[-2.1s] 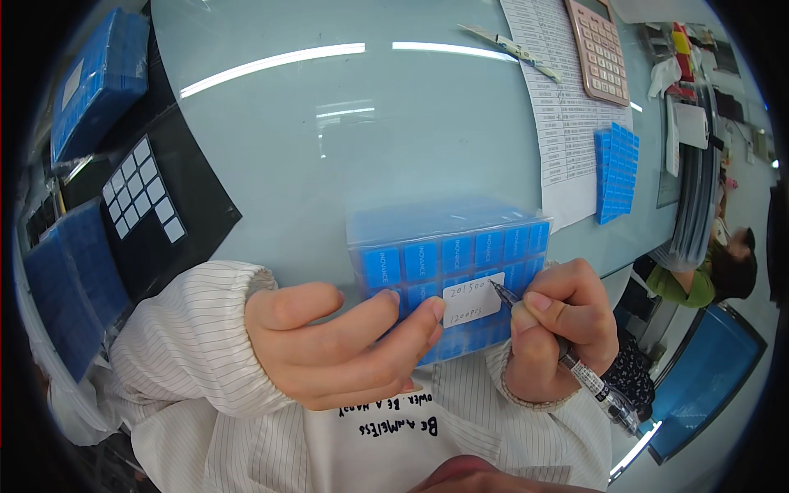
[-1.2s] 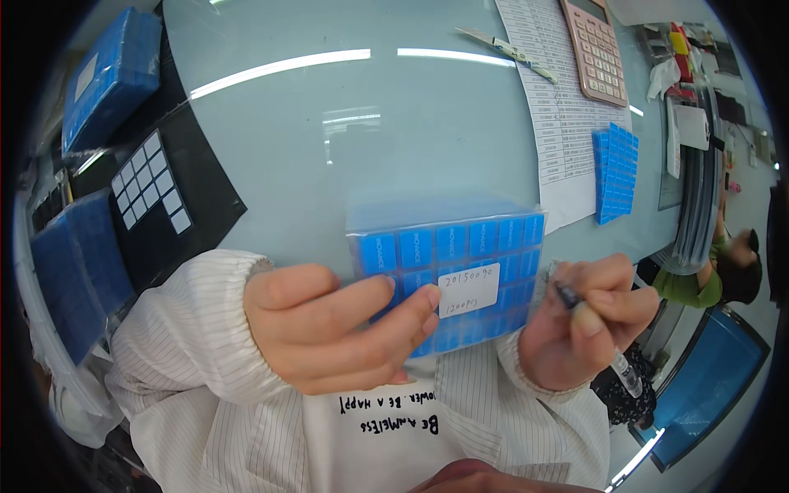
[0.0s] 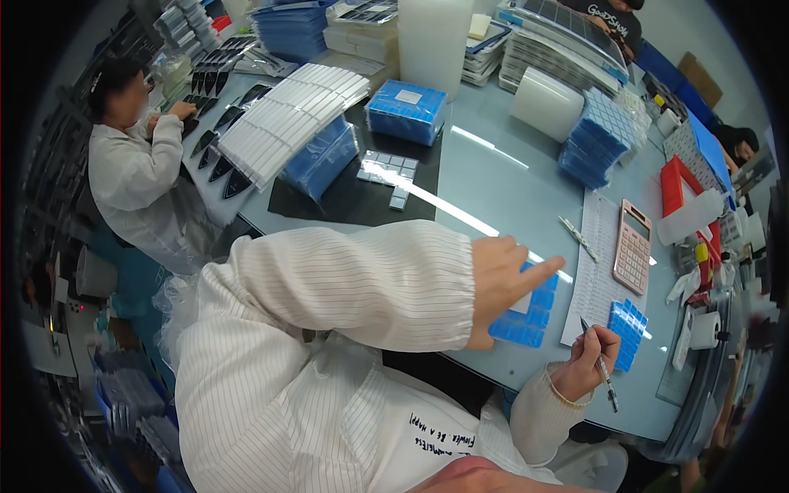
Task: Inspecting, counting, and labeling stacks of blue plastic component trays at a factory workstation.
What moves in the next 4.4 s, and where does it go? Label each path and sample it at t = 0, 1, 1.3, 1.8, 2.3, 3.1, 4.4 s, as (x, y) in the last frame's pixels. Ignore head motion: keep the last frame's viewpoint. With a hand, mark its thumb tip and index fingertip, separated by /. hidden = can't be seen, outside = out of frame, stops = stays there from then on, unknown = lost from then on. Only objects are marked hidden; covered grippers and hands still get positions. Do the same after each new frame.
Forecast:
wrapped blue pack with white label: (525, 308) (423, 80) (413, 81) stops
clear pen with black grip: (600, 364) (585, 373) (583, 374) (584, 372) (561, 356) (658, 327) hidden
left hand: (484, 324)/(546, 255) (387, 93)/(456, 47) (381, 91)/(443, 48) (384, 78)/(434, 46) (540, 223)/(580, 206) (539, 218)/(546, 207) (584, 93)/(575, 87)
right hand: (593, 331)/(596, 332) (579, 337)/(584, 339) (577, 337)/(584, 337) (578, 334)/(587, 333) (564, 342)/(574, 322) (654, 337)/(664, 315) (634, 119)/(630, 125)

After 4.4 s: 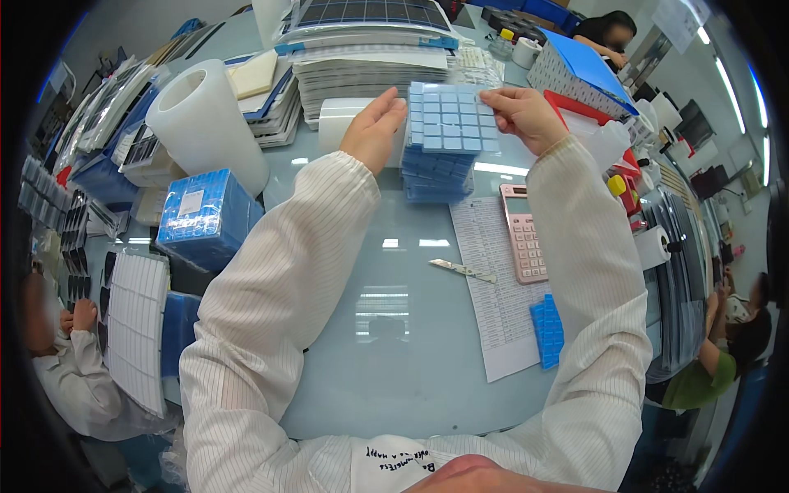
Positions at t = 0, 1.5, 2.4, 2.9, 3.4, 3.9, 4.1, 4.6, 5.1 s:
thick stack of blue sheets: (449, 121) (459, 116) (433, 334) (394, 390) (411, 395) (410, 406) (407, 447) (417, 438) (390, 445)
left hand: (402, 100)/(394, 91) (443, 125)/(427, 99) (403, 382)/(387, 316) (407, 412)/(363, 308) (404, 412)/(381, 342) (388, 408)/(381, 350) (381, 460)/(365, 375) (351, 451)/(366, 370) (366, 432)/(349, 353)
right hand: (482, 92)/(480, 98) (464, 102)/(486, 116) (448, 327)/(449, 299) (422, 390)/(419, 338) (420, 412)/(482, 339) (411, 425)/(456, 358) (426, 430)/(457, 418) (430, 442)/(436, 470) (469, 475)/(488, 374)

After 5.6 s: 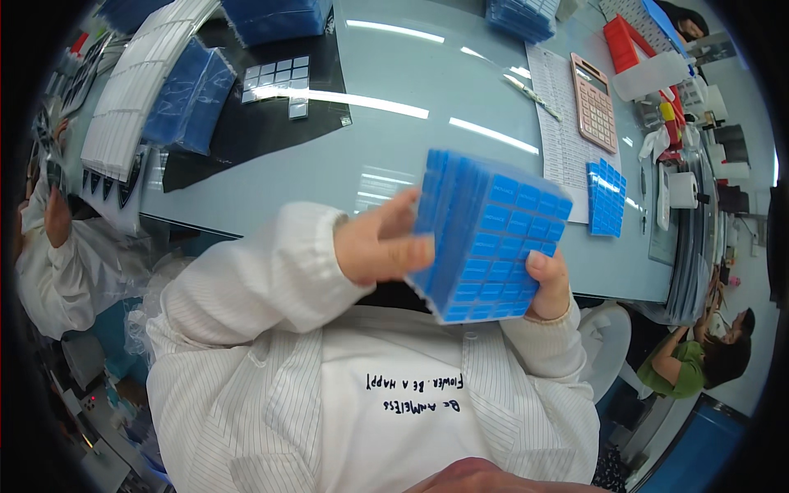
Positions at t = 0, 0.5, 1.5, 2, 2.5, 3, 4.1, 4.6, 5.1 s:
thick stack of blue sheets: (488, 238) (484, 240) (474, 221) (457, 177) (430, 170) (462, 205) stops
thin bunch of blue sheets: (607, 198) (607, 198) (607, 198) (607, 198) (607, 198) (607, 198) (604, 187) (567, 123) (471, 169)
left hand: (426, 243)/(432, 197) (463, 257)/(464, 230) (404, 173)/(406, 125) (429, 172)/(408, 125) (404, 166)/(386, 118) (475, 83)/(471, 48) (607, 165)/(590, 126) (558, 119)/(517, 112) (433, 258)/(403, 97)
right hand: (529, 254)/(495, 214) (545, 255)/(505, 221) (516, 221)/(482, 198) (462, 164)/(456, 153) (425, 173)/(459, 157) (597, 218)/(638, 217) (591, 239)/(642, 223) (602, 155)/(574, 126) (511, 164)/(494, 159)

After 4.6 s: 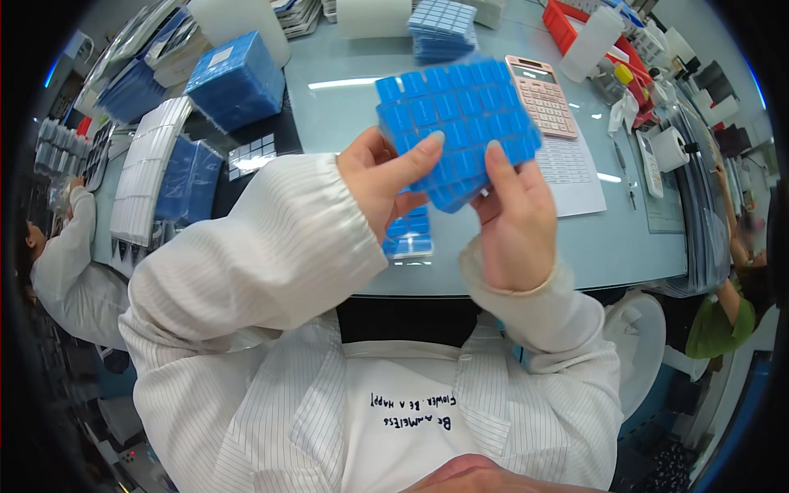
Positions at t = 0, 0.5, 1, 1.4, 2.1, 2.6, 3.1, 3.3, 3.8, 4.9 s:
thick stack of blue sheets: (408, 232) (408, 232) (385, 204) (391, 203) (335, 220) (342, 231) (332, 218) stops
thin bunch of blue sheets: (459, 127) (410, 198) (398, 200) (396, 202) (339, 223) hidden hidden hidden hidden hidden
blue label sheet: hidden hidden hidden hidden hidden (348, 218) (446, 170) (446, 182) (427, 174) (427, 174)
blue label sheet: hidden hidden hidden hidden hidden hidden (338, 224) (342, 223) (358, 224) (462, 173)
left hand: (440, 128)/(428, 134) (370, 279)/(323, 156) (392, 263)/(338, 177) (324, 213)/(337, 190) (258, 229)/(278, 201) (326, 201)/(322, 181) (312, 218)/(320, 181) (316, 209)/(317, 182) (322, 211)/(320, 184) (314, 218)/(321, 180)
right hand: (506, 142)/(484, 126) (437, 182)/(429, 182) (425, 260)/(445, 221) (480, 189)/(454, 196) (425, 209)/(407, 206) (387, 251)/(400, 240) (483, 201)/(483, 199) (483, 204)/(494, 198) (397, 249)/(409, 245) (482, 199)/(492, 195)

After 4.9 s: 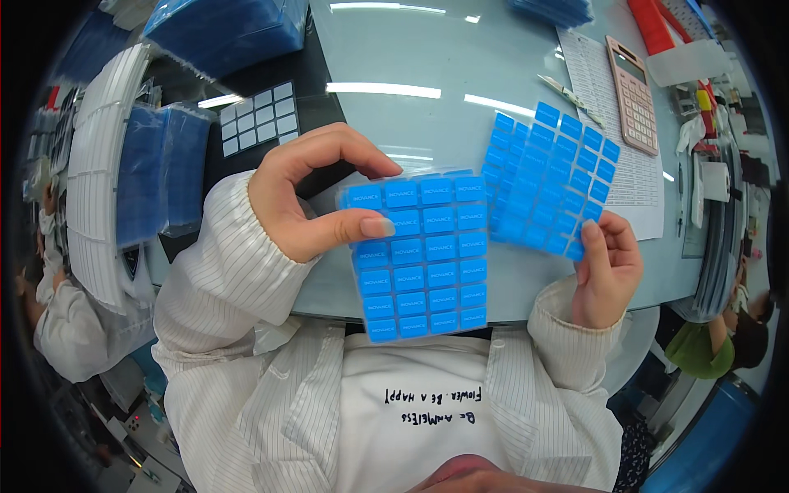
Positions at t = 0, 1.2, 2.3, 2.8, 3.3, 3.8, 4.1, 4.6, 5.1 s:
blue label sheet: (419, 256) (542, 180) (542, 180) hidden hidden hidden hidden hidden hidden
blue label sheet: hidden (431, 251) (436, 248) (546, 182) hidden hidden hidden hidden hidden
blue label sheet: hidden hidden hidden (428, 248) (535, 205) (549, 181) (549, 181) hidden hidden
blue label sheet: hidden hidden hidden hidden (418, 253) (427, 251) (444, 252) (553, 179) (550, 177)
left hand: (386, 249)/(385, 174) (382, 247)/(386, 176) (386, 240)/(388, 169) (378, 255)/(392, 175) (382, 251)/(391, 178) (376, 252)/(385, 176) (374, 259)/(386, 177) (368, 260)/(388, 171) (369, 253)/(385, 174)
right hand: (579, 226)/(587, 219) (554, 230)/(568, 222) (489, 293)/(504, 259) (569, 220)/(590, 207) (562, 247)/(570, 239) (497, 275)/(521, 257) (480, 297)/(499, 289) (580, 218)/(592, 210) (485, 295)/(495, 281)

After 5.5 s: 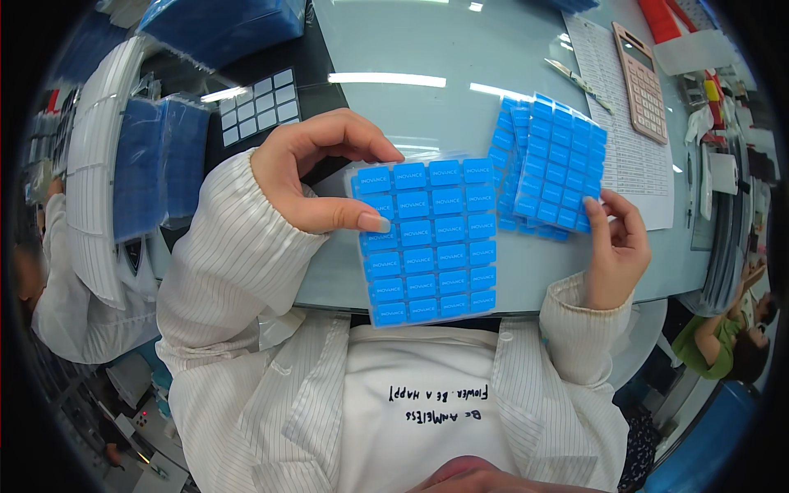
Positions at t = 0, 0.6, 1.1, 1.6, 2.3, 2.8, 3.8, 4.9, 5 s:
blue label sheet: (427, 240) (510, 218) (557, 168) hidden hidden hidden hidden hidden hidden
blue label sheet: hidden hidden (428, 241) (559, 185) (562, 165) hidden hidden hidden hidden
blue label sheet: hidden hidden hidden (429, 241) (444, 239) (560, 163) hidden hidden hidden
right hand: (593, 205)/(602, 195) (557, 250)/(564, 232) (509, 266)/(522, 252) (579, 234)/(580, 228) (506, 275)/(509, 269) (575, 228)/(586, 218) (501, 277)/(520, 257) (479, 289)/(492, 275) (486, 284)/(494, 275)

